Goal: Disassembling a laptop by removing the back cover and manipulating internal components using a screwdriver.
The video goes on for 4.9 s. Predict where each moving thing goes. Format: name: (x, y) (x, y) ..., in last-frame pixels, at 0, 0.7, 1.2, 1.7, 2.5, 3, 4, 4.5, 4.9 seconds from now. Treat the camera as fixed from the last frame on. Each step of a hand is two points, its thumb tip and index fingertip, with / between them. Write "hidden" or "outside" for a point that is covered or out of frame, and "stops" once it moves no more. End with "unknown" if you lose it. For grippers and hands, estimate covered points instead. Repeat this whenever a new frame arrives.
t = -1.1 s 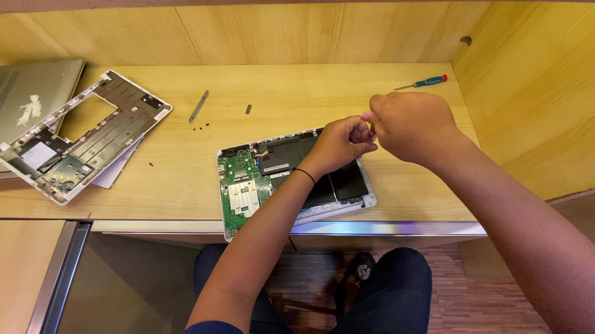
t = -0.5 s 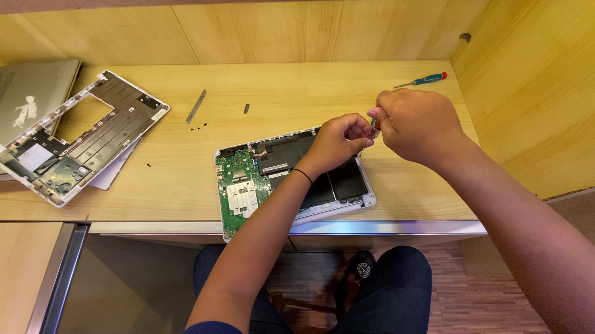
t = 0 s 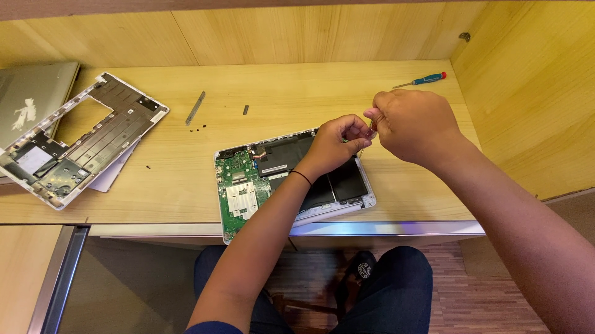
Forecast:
red-handled screwdriver: (372, 131) (374, 130) (373, 131) (381, 126) (393, 117) (416, 127) (401, 140) stops
left hand: (367, 144)/(367, 134) (369, 145)/(368, 136) (376, 146)/(376, 127) (377, 137)/(374, 129) (343, 145)/(350, 142) (199, 125)/(192, 129) (268, 167)/(265, 146) (278, 176)/(277, 149) (278, 182)/(277, 145)
right hand: (373, 107)/(384, 119) (374, 109)/(389, 121) (383, 115)/(385, 120) (385, 135)/(371, 120) (408, 117)/(401, 100) (415, 143)/(431, 139) (413, 158)/(413, 144) (412, 157)/(410, 145) (405, 156)/(411, 145)

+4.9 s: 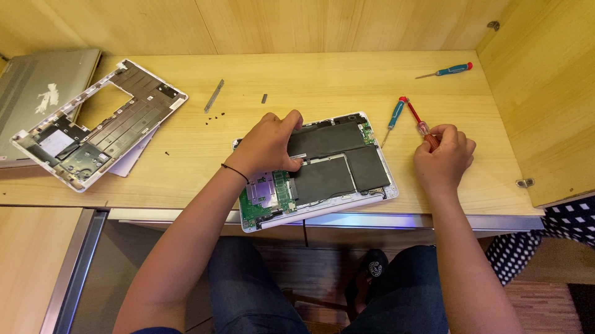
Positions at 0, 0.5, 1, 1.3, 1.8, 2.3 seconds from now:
left hand: (298, 170)/(297, 132) (297, 170)/(299, 132) (297, 170)/(302, 131) (298, 170)/(302, 130) (275, 162)/(272, 131) (255, 139)/(261, 136)

